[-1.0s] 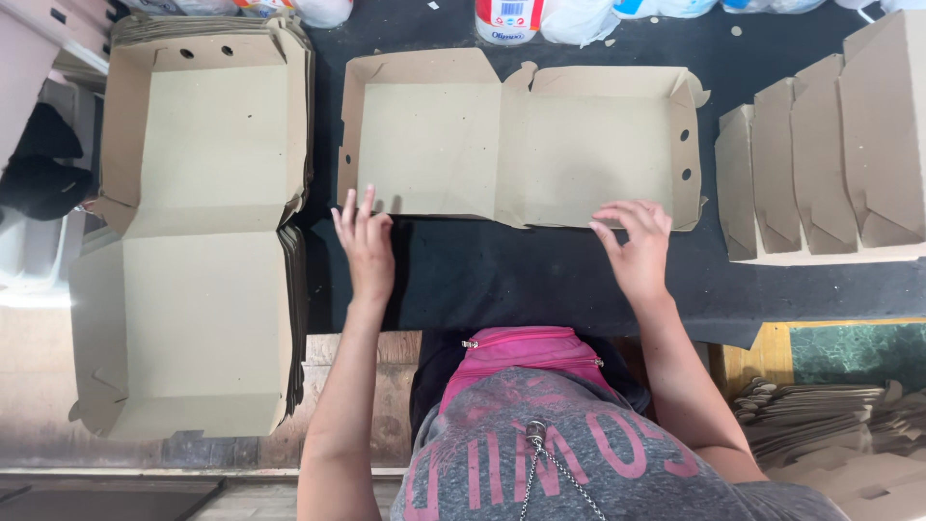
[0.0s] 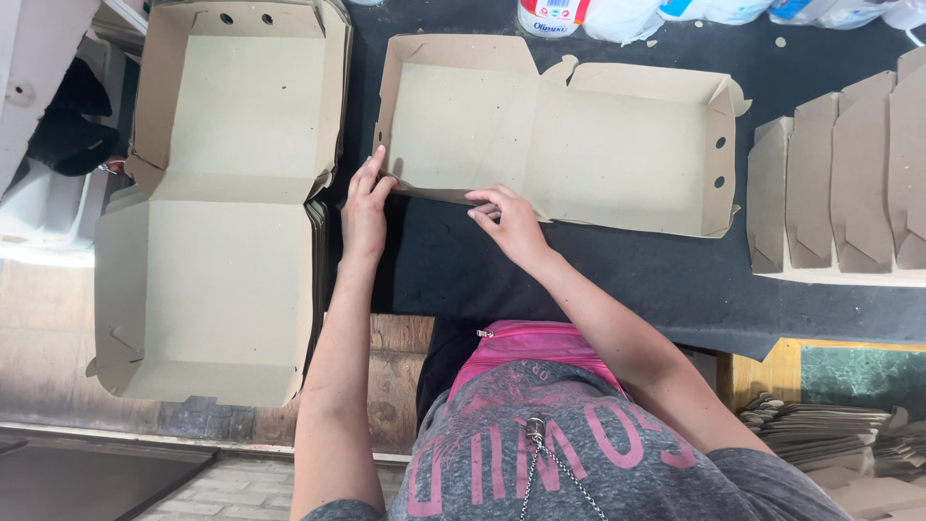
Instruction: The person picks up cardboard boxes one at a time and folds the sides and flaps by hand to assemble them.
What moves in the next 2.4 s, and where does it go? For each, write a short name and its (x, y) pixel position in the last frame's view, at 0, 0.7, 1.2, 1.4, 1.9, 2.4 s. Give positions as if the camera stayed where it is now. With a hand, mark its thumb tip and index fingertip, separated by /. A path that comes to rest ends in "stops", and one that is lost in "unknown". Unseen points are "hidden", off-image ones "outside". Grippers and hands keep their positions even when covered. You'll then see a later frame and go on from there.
open brown cardboard clamshell box: (547, 139) (550, 151) (543, 158) (495, 179) (227, 220) (206, 216)
left hand: (388, 191)/(391, 188) (360, 173)/(367, 161) (368, 233)/(354, 178) (322, 290)/(299, 234) (207, 447)/(131, 445) (227, 411)/(191, 412)
right hand: (472, 212)/(467, 195) (510, 254)/(507, 245) (659, 246)/(654, 234) (652, 245)/(649, 222) (387, 138)/(391, 92) (316, 107)/(300, 89)

